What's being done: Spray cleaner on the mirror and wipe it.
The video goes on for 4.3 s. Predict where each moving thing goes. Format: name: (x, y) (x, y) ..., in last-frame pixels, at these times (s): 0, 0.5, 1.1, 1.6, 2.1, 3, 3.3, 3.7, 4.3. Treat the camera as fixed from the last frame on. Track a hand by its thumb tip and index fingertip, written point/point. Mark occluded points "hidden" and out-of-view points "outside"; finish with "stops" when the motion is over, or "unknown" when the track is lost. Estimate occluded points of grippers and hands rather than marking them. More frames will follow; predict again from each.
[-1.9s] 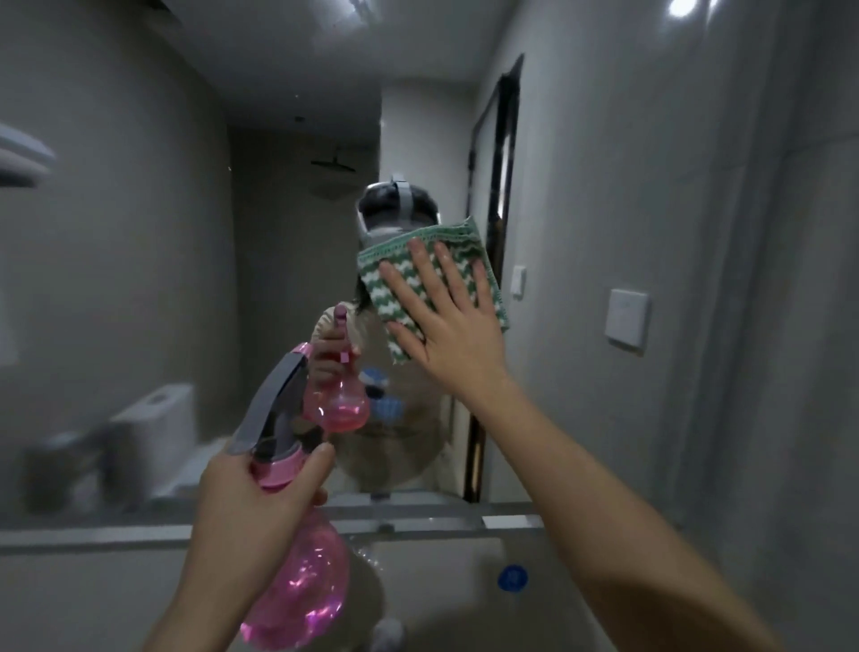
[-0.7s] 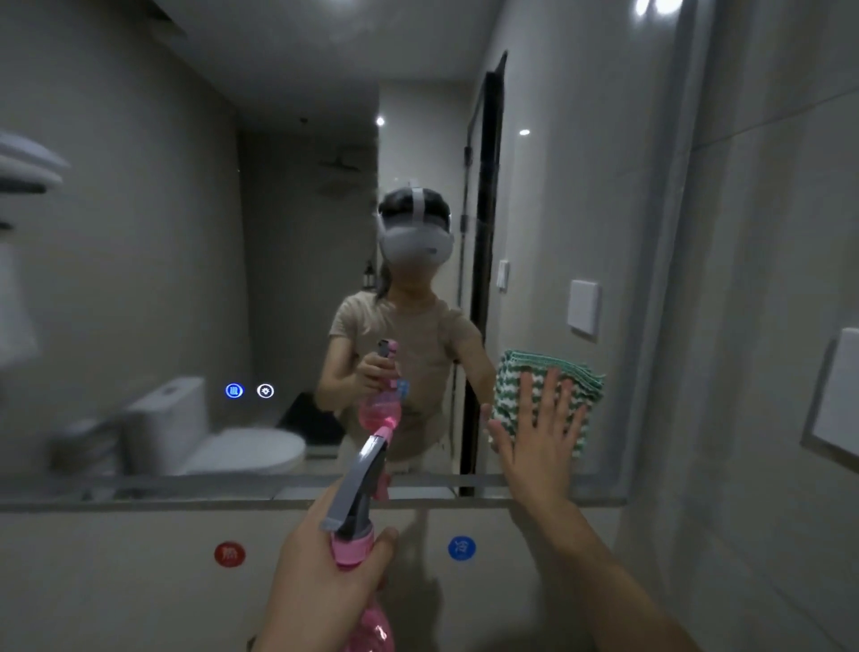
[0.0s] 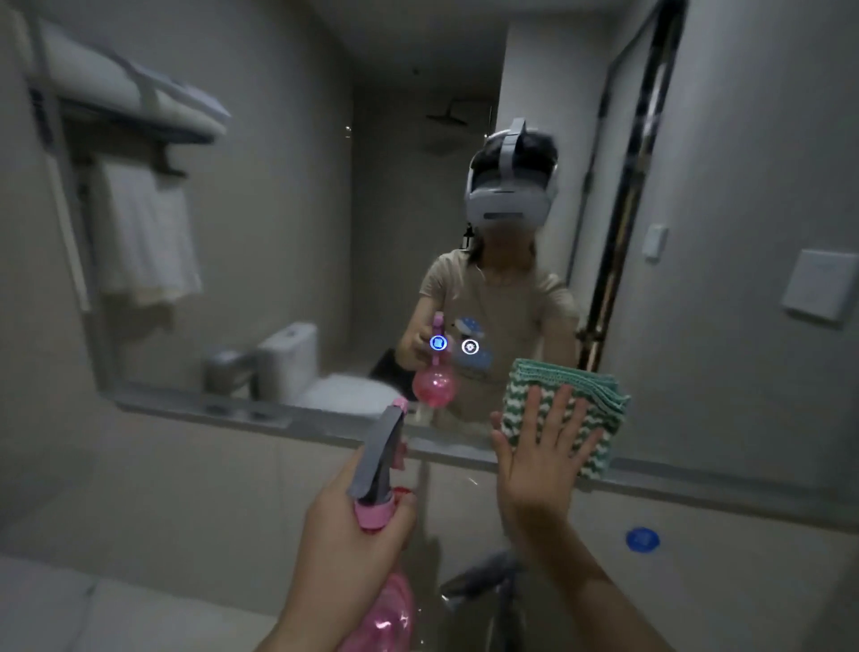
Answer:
pink spray bottle: (378, 544) (266, 511) (160, 479) (28, 415) outside (18, 385) (45, 452) outside hidden
green and white zigzag rag: (564, 417) (495, 423) (364, 402) (327, 377) (279, 276) (277, 274) (276, 281) (244, 314) (158, 356)
right hand: (504, 422)/(544, 381) (441, 420)/(488, 388) (317, 407)/(350, 367) (289, 384)/(318, 343) (254, 301)/(240, 254) (252, 297)/(236, 251) (254, 301)/(240, 255) (217, 325)/(213, 281) (128, 370)/(120, 335)

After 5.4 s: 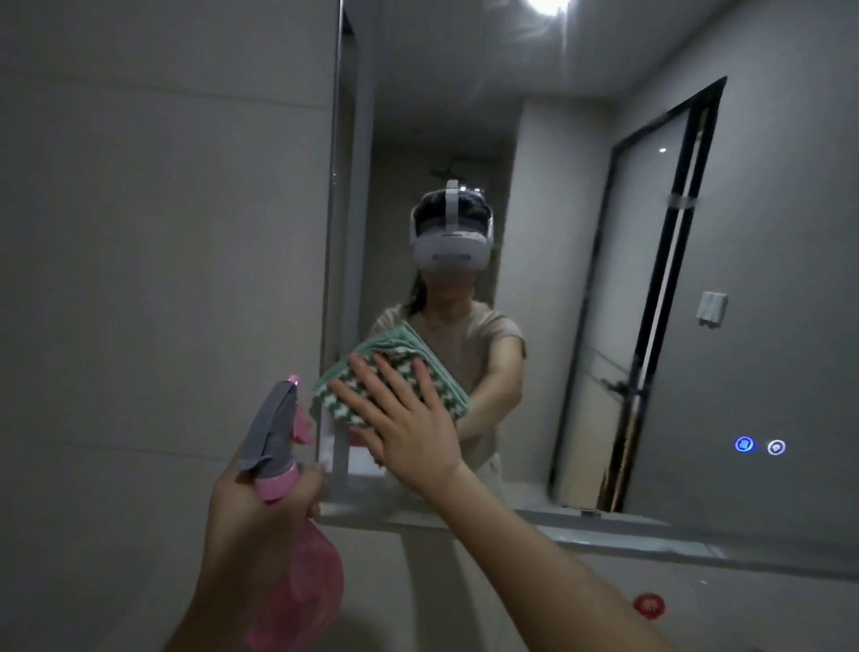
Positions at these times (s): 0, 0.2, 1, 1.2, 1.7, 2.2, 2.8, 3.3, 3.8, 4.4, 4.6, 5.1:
pink spray bottle: (287, 531) (319, 494) (305, 425) (253, 424) (372, 354) (383, 346) (290, 294) (422, 202) (301, 168) (339, 101) (377, 95) (317, 52)
green and white zigzag rag: (392, 390) (430, 275) (467, 207) (406, 197) (540, 151) (574, 186) (432, 173) (614, 70) (480, 21) outside outside outside
left hand: (330, 463)/(305, 475) (362, 430)/(343, 398) (347, 368)/(329, 344) (299, 361)/(278, 350) (411, 302)/(405, 298) (428, 292)/(426, 276) (340, 235)/(336, 220) (466, 149)/(479, 126) (338, 104)/(337, 88) (390, 26)/(377, 5) (420, 13)/outside outside
right hand: (359, 414)/(344, 369) (387, 300)/(381, 250) (415, 215)/(430, 162) (355, 216)/(364, 161) (489, 173)/(491, 111) (511, 180)/(542, 122) (380, 194)/(375, 139) (555, 74)/outside (420, 11)/outside outside outside outside

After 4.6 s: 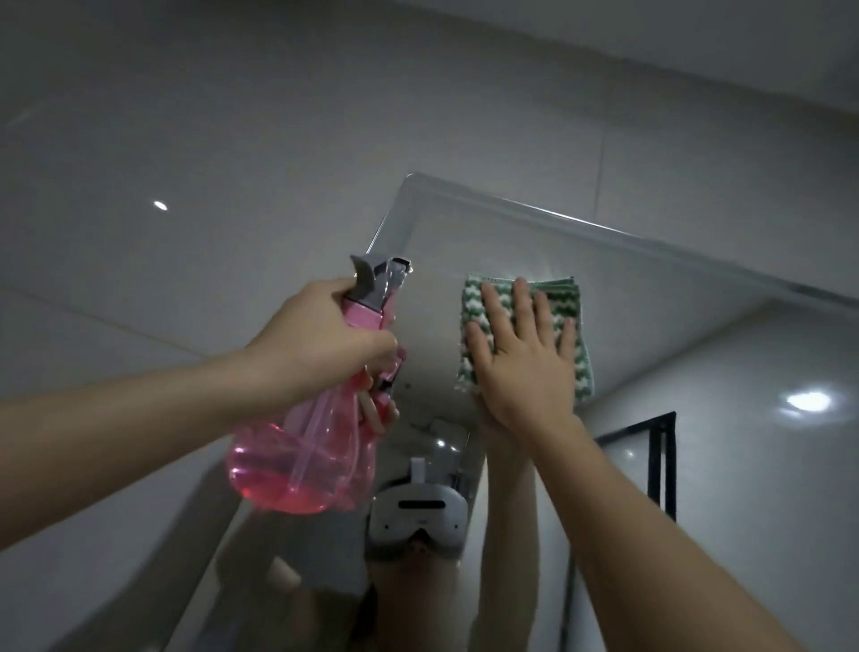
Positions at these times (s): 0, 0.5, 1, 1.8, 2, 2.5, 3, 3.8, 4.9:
pink spray bottle: (329, 401) (289, 348) (259, 312) outside outside outside outside hidden outside
green and white zigzag rag: (523, 339) (482, 301) (445, 257) (544, 505) (538, 606) outside outside outside outside
left hand: (393, 344)/(392, 334) (340, 303)/(337, 298) (319, 276)/(321, 259) (367, 577)/(387, 558) outside outside outside outside outside
right hand: (474, 321)/(489, 276) (438, 273)/(464, 236) (396, 240)/(414, 206) (478, 494)/(506, 429) (465, 600)/(494, 521) outside outside outside outside

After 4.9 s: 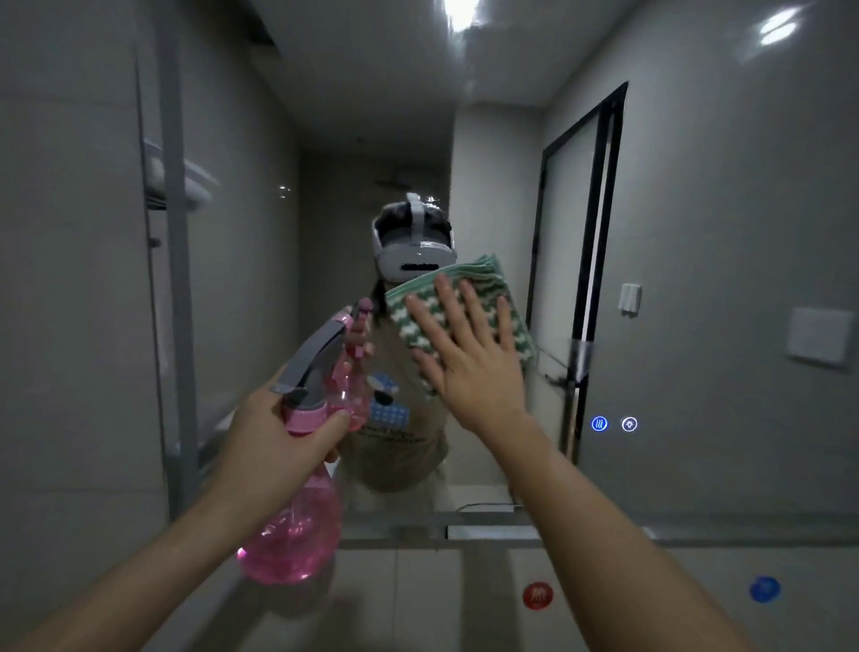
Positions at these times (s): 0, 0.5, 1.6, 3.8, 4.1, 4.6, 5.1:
pink spray bottle: (301, 464) (214, 451) (279, 424) (253, 163) (387, 135) (354, 100) (277, 107)
green and white zigzag rag: (459, 323) (450, 297) (524, 221) (359, 38) (602, 5) outside outside
left hand: (353, 409)/(346, 414) (275, 396)/(248, 436) (334, 369)/(320, 399) (304, 90)/(288, 72) (433, 81)/(448, 53) (397, 40)/(406, 13) (317, 53)/(309, 42)
right hand: (417, 345)/(420, 291) (390, 290)/(425, 246) (472, 225)/(492, 173) (305, 42)/outside outside outside outside

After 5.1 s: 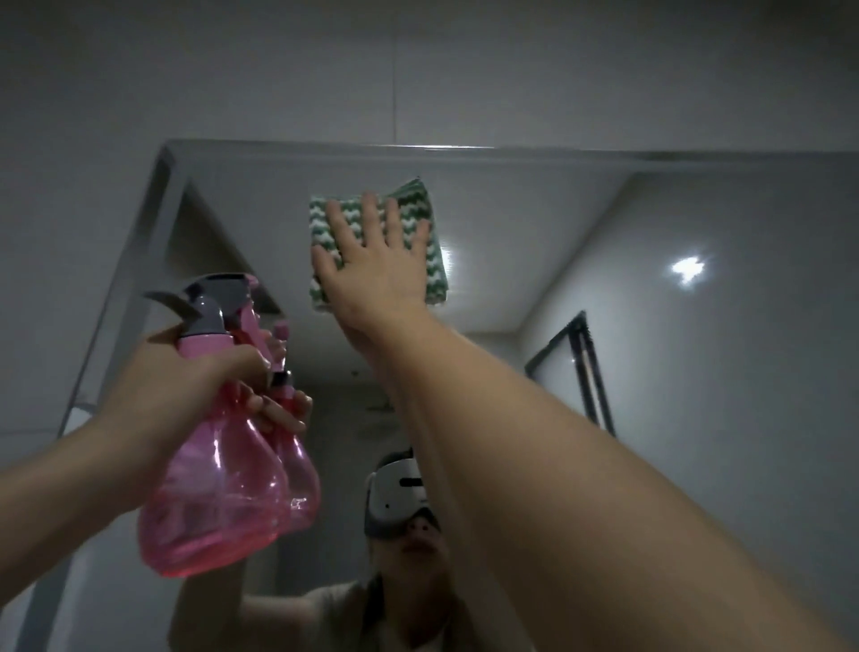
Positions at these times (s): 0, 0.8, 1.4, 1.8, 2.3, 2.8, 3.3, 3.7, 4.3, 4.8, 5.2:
pink spray bottle: (215, 430) (437, 405) (259, 534) outside outside hidden hidden hidden hidden hidden hidden
green and white zigzag rag: (377, 249) (593, 243) (452, 354) (543, 483) outside outside outside outside outside outside outside
left hand: (274, 365)/(265, 357) (481, 351)/(477, 337) (326, 466)/(311, 440) outside outside outside unknown
right hand: (320, 239)/(331, 192) (544, 231)/(555, 188) (391, 358)/(405, 295) (477, 499)/(490, 420) outside/(535, 647) outside outside outside outside outside outside

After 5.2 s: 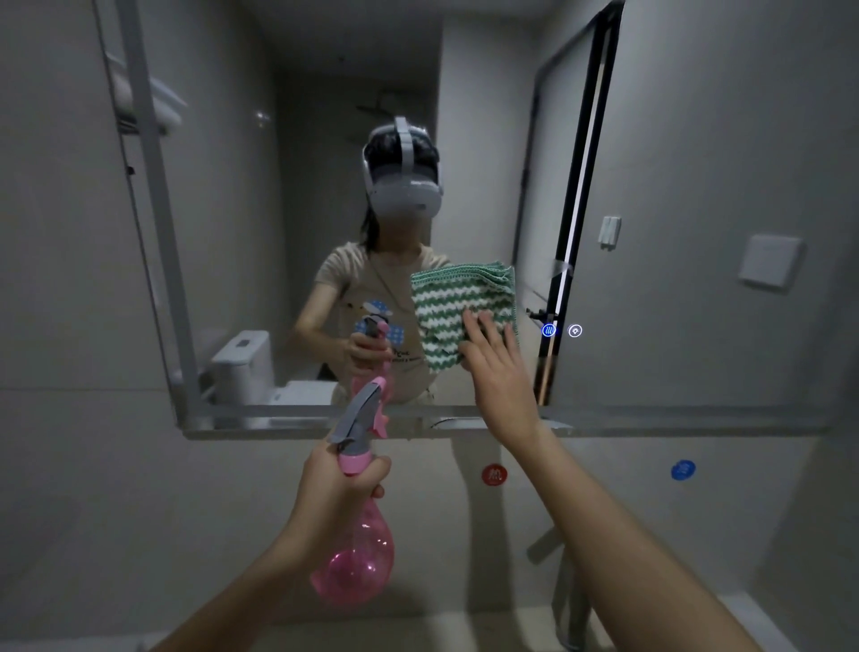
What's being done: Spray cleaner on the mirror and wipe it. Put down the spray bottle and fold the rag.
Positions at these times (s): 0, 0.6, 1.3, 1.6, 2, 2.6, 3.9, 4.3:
pink spray bottle: (354, 499) (335, 514) (300, 546) (264, 600) outside outside outside outside
green and white zigzag rag: (464, 313) (462, 335) (430, 469) (409, 524) (344, 613) outside outside outside
left hand: (386, 464)/(377, 461) (366, 471)/(357, 475) (337, 496)/(323, 503) (300, 544)/(297, 538) (213, 649)/outside outside outside outside
right hand: (478, 366)/(462, 352) (479, 374)/(467, 360) (449, 424)/(435, 418) (422, 475)/(414, 467) (344, 561)/(344, 556) outside outside outside

